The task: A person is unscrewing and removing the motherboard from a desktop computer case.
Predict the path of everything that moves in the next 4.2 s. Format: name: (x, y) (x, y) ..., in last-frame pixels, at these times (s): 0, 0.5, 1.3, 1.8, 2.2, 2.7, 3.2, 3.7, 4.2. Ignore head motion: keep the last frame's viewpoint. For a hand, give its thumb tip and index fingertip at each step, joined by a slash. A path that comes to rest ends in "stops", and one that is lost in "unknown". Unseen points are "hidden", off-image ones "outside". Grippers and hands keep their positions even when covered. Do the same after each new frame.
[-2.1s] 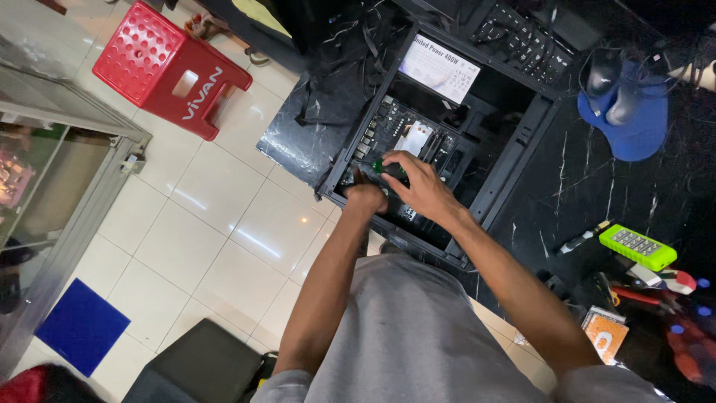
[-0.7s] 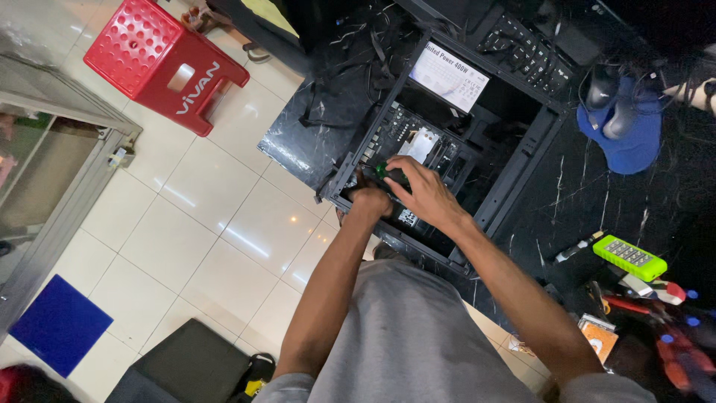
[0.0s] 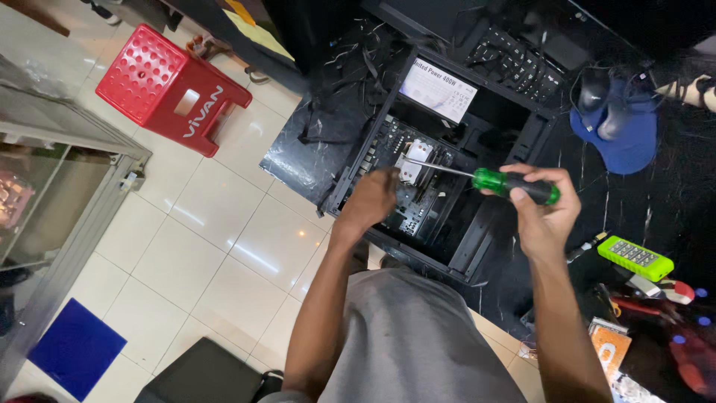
green and black screwdriver: (488, 179) (549, 199) (661, 314) (654, 291) (565, 206) (399, 177) (404, 165) (441, 209) (431, 220)
left hand: (399, 187)/(403, 182) (469, 167)/(471, 160) (546, 244)/(547, 242) (556, 238)/(550, 231) (481, 204)/(461, 208) (404, 232)/(381, 210) (415, 224)/(369, 188) (390, 229)/(383, 231) (395, 236)/(384, 239)
right hand: (508, 194)/(528, 191) (581, 223)/(598, 215) (674, 340)/(687, 349) (670, 315)/(681, 317) (593, 224)/(617, 214) (405, 187)/(413, 171) (412, 177)/(422, 163) (446, 219)/(451, 205) (432, 231)/(435, 218)

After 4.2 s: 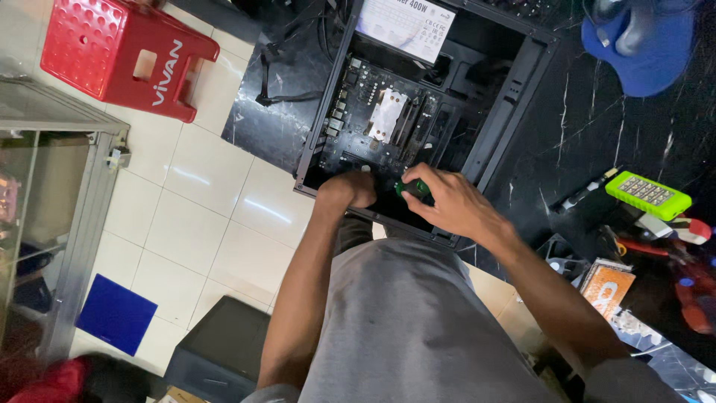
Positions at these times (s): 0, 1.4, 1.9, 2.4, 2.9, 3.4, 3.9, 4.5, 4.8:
green and black screwdriver: (403, 188) (394, 201) (384, 198) (386, 194) (392, 198) (384, 192) (392, 194) stops
left hand: (377, 199)/(368, 201) (380, 201)/(370, 205) (378, 197)/(368, 194) (358, 180)/(351, 175) stops
right hand: (405, 200)/(408, 185) (378, 219)/(389, 202) (382, 219)/(381, 209) (380, 223)/(384, 198) (390, 216)/(384, 197) (382, 206)/(385, 196) (386, 214)/(387, 193) (389, 207)/(383, 189) (392, 210)/(387, 191)

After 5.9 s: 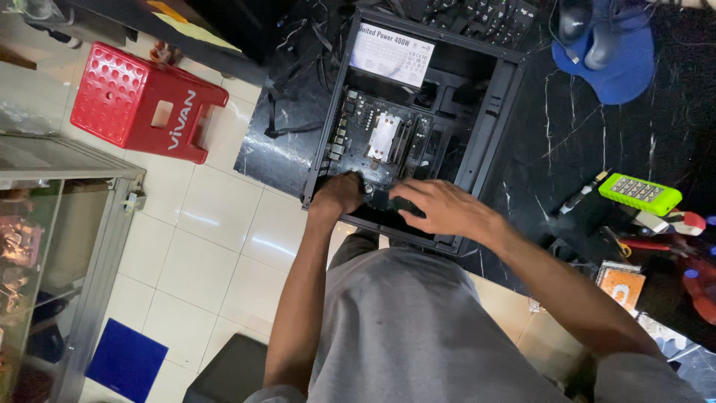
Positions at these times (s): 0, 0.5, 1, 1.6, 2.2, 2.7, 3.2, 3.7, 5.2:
green and black screwdriver: (396, 201) (410, 200) (405, 199) (406, 200) (418, 197) (427, 194) stops
left hand: (362, 203)/(355, 197) (366, 208)/(359, 200) (369, 211)/(362, 204) (380, 215)/(377, 208) (397, 223)/(408, 221) (410, 210)/(407, 188) (406, 207)/(404, 202) (413, 189)/(406, 200) (418, 197)/(409, 205)
right hand: (403, 219)/(389, 202) (416, 212)/(413, 198) (411, 211)/(405, 195) (412, 213)/(405, 193) (423, 213)/(420, 194) (428, 211)/(431, 194) (430, 211)/(434, 195) stops

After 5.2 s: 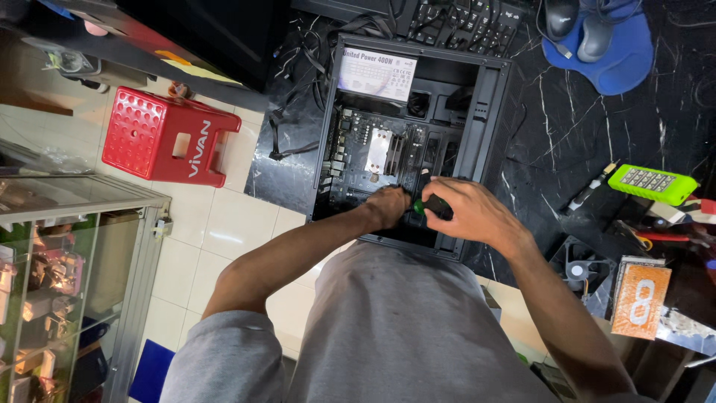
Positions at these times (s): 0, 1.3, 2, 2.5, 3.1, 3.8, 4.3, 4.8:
green and black screwdriver: (420, 206) (422, 207) (421, 207) (402, 214) (403, 211) (390, 216) (384, 200) (384, 200)
left hand: (417, 205)/(409, 213) (422, 204)/(412, 211) (392, 219)/(392, 214) (380, 230)/(370, 224) stops
right hand: (422, 220)/(429, 206) (423, 218)/(431, 206) (421, 223)/(429, 207) (407, 227)/(398, 211) (409, 223)/(399, 207) (390, 232)/(383, 217) (385, 225)/(382, 201) (388, 217)/(380, 199)

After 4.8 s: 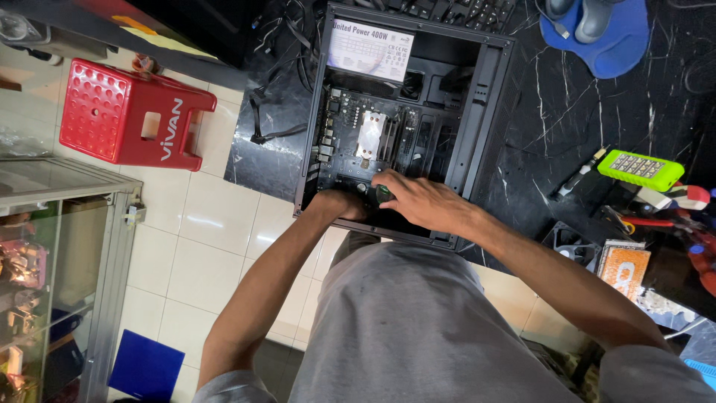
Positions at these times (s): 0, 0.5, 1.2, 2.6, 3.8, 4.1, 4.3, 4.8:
green and black screwdriver: (380, 191) (380, 195) (380, 198) (374, 203) (392, 199) (392, 196) (393, 197) (399, 192)
left hand: (368, 217)/(356, 216) (368, 218)/(357, 217) (369, 219)/(357, 217) (370, 220)/(356, 215) (371, 221)/(359, 216) (371, 220)/(359, 217) (375, 220)/(363, 219) (371, 216)/(374, 201)
right hand: (384, 209)/(375, 190) (386, 212)/(377, 194) (385, 214)/(376, 198) (379, 229)/(369, 216) (392, 211)/(402, 202) (393, 207)/(403, 201) (394, 207)/(405, 203) (400, 203)/(409, 199)

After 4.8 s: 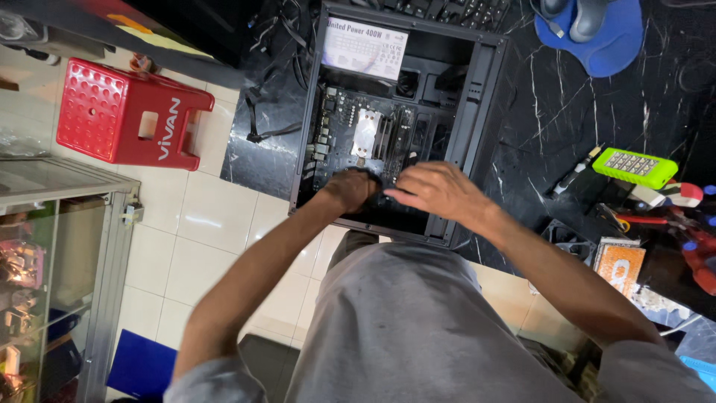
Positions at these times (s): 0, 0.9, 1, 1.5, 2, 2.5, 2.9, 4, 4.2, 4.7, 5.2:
green and black screwdriver: (393, 189) (415, 186) (416, 186) (412, 193) (408, 201) (415, 191) (414, 191) (392, 185) (391, 188) (389, 185) (424, 166)
left hand: (367, 214)/(370, 199) (381, 214)/(376, 208) (379, 212)/(374, 207) (376, 208)/(366, 208) (376, 218)/(382, 213) (389, 215)/(385, 206) (392, 187)/(386, 208) (360, 217)/(356, 203) (360, 219)/(356, 207) (364, 219)/(359, 217) (366, 216)/(368, 202)
right hand: (394, 200)/(403, 197) (416, 189)/(424, 189) (417, 188)/(424, 188) (409, 202)/(418, 197) (408, 221)/(409, 209) (416, 208)/(421, 200) (414, 207)/(416, 197) (390, 202)/(394, 190) (390, 205)/(397, 196) (391, 202)/(394, 190) (431, 179)/(429, 166)

